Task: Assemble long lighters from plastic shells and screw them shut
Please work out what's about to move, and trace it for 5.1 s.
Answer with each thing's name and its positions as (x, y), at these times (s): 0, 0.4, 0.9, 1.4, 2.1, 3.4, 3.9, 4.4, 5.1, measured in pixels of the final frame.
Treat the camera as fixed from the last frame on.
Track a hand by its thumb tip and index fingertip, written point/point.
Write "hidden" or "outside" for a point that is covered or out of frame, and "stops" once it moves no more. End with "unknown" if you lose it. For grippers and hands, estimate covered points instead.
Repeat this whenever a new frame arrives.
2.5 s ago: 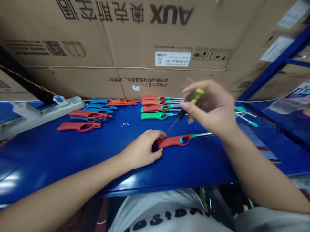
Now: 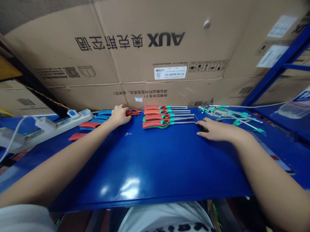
orange lighter shell base half: (129, 113) (129, 113) (135, 106) (172, 158) (169, 147) (165, 156) (161, 155) stops
orange lighter shell cover half: (129, 111) (129, 111) (135, 103) (170, 154) (167, 142) (159, 142) stops
metal nozzle tube with wires: hidden hidden hidden hidden hidden hidden (227, 109) (179, 131) (177, 143)
left hand: (130, 116)/(131, 113) (131, 114)/(130, 113) (137, 108)/(135, 109) (171, 160)/(171, 153) (155, 152)/(152, 148) (160, 161)/(158, 154) (156, 160)/(153, 155) (160, 144)/(159, 126) (155, 142)/(162, 138)
right hand: (197, 132)/(195, 125) (197, 133)/(195, 125) (194, 125)/(191, 124) (175, 149)/(173, 149) (179, 143)/(180, 142) (222, 118)/(225, 115) (222, 107)/(220, 107) (175, 135)/(176, 132) (175, 147)/(170, 141)

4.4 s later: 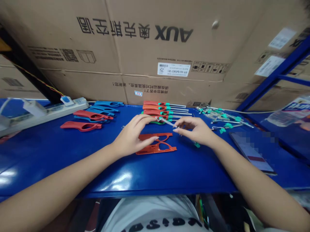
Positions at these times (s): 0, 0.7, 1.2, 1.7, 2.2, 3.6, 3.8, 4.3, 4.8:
metal nozzle tube with wires: (177, 128) (174, 139) (174, 134) (177, 140) (179, 144) (177, 147) stops
left hand: (157, 138)/(158, 121) (153, 136)/(159, 132) (156, 143)/(162, 132) (154, 137)/(159, 134) (155, 143)/(161, 140) (153, 148)/(164, 146) (154, 148)/(163, 147) (156, 150)/(159, 152) (152, 146)/(155, 150)
right hand: (173, 131)/(174, 128) (172, 143)/(167, 137) (173, 136)/(172, 136) (174, 142)/(175, 141) (179, 145)/(178, 146) (179, 147)/(179, 150) stops

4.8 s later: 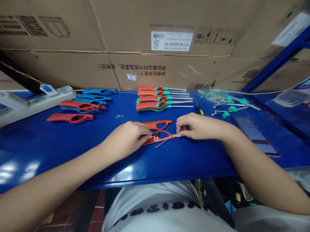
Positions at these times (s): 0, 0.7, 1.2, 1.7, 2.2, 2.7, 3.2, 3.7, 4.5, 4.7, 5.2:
left hand: (149, 135)/(153, 139) (153, 142)/(154, 140) (158, 142)/(162, 137) (153, 139)/(154, 137) (150, 138)/(154, 135) (149, 138)/(160, 136) stops
right hand: (179, 135)/(180, 137) (173, 137)/(173, 134) (167, 135)/(169, 137) (174, 137)/(170, 136) (169, 137)/(164, 137) (172, 132)/(169, 131) (170, 134)/(168, 135) (169, 134)/(166, 136) (173, 139)/(167, 138) stops

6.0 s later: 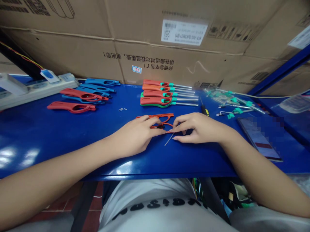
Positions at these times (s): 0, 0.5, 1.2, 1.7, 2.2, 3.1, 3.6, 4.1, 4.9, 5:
metal nozzle tube with wires: (180, 131) (180, 131) (179, 131) (192, 127) stops
green plastic trigger: hidden hidden hidden hidden hidden (215, 99) (183, 117) (180, 117) (167, 128) (167, 128)
left hand: (151, 134)/(167, 132) (151, 135)/(167, 132) (151, 136)/(169, 132) (156, 132)/(169, 129) (157, 131)/(166, 129) (156, 132)/(166, 130) (156, 133)/(165, 131) (157, 134)/(166, 129) (162, 133)/(165, 131) (161, 133)/(164, 130)
right hand: (176, 139)/(169, 136) (176, 139)/(170, 136) (176, 140)/(169, 136) (194, 104)/(190, 98) (228, 108)/(225, 102) (215, 107)/(210, 103) (177, 122)/(178, 117) (183, 119)/(186, 120) (174, 129)/(172, 131) (172, 129)/(172, 131)

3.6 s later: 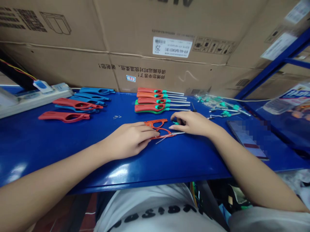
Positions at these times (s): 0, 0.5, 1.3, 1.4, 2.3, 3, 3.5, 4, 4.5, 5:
green plastic trigger: (176, 122) (174, 122) (161, 134) (161, 134) (159, 135) (159, 135) (161, 134) stops
left hand: (150, 139)/(160, 137) (151, 140)/(161, 135) (156, 139)/(159, 137) (156, 139)/(158, 136) (153, 141)/(156, 137) (154, 141)/(161, 132) (155, 141)/(161, 137) (154, 141)/(158, 136) (154, 140)/(158, 136) (157, 139)/(160, 122)
right hand: (171, 128)/(171, 122) (176, 124)/(179, 125) (168, 134)/(166, 136) (166, 134)/(166, 137) (165, 137)/(166, 139) (166, 137)/(166, 139) (170, 128)/(166, 128) (207, 101)/(208, 97) (206, 108)/(205, 105) (171, 115)/(173, 112)

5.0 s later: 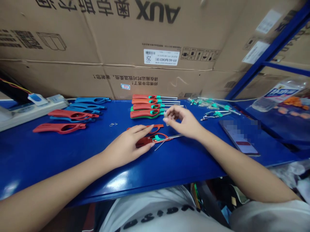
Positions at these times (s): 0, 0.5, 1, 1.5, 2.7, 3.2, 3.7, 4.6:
small white and metal lever: (166, 115) (154, 135) (152, 136) (150, 130) (146, 135) (146, 136) stops
left hand: (153, 144)/(155, 127) (153, 143)/(158, 134) (154, 141)/(155, 139) (153, 132)/(150, 138) (154, 137)/(150, 137) (154, 138)/(150, 138) stops
right hand: (165, 120)/(167, 117) (157, 140)/(156, 135) (159, 137)/(156, 135) (158, 143)/(155, 131) (157, 133)/(159, 136) stops

